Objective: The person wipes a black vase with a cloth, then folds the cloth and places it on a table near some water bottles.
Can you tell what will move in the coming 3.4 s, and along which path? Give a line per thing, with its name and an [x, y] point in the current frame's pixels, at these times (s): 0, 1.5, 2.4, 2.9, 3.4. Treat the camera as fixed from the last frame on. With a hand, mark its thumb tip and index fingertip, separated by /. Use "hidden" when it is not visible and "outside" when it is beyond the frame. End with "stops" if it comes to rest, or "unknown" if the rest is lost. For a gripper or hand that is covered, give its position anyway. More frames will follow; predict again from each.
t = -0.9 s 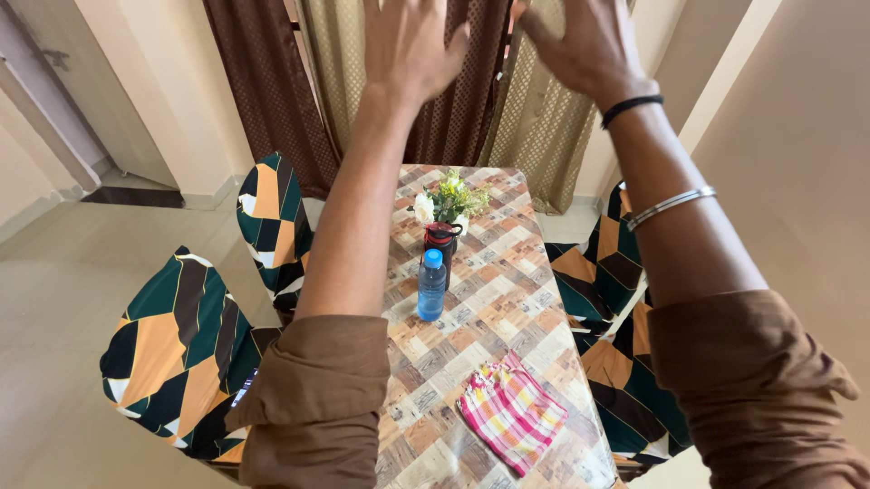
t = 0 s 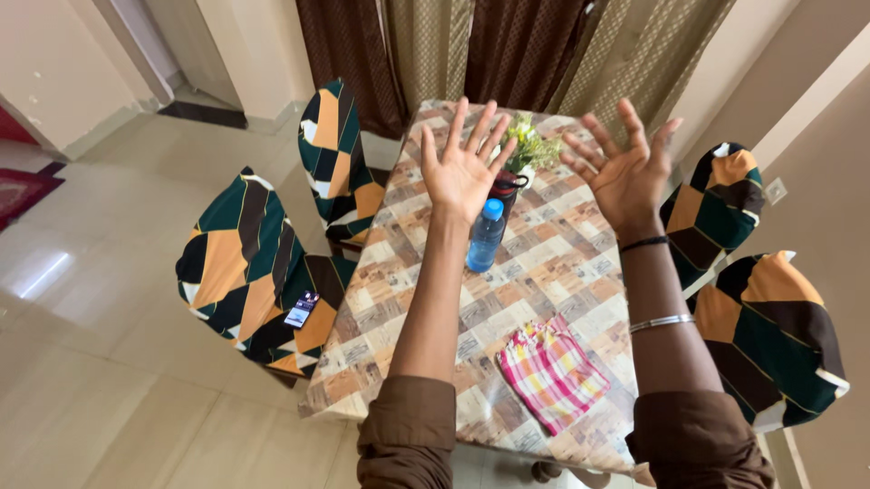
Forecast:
pink plaid cloth: [552, 374] [497, 369] [543, 351] stops
left hand: [421, 126]/[463, 98] [435, 417]/[418, 356] [459, 339]/[429, 312] [512, 238]/[483, 209] [509, 244]/[482, 207]
right hand: [682, 125]/[622, 102] [480, 398]/[482, 383] [531, 360]/[542, 349] stops

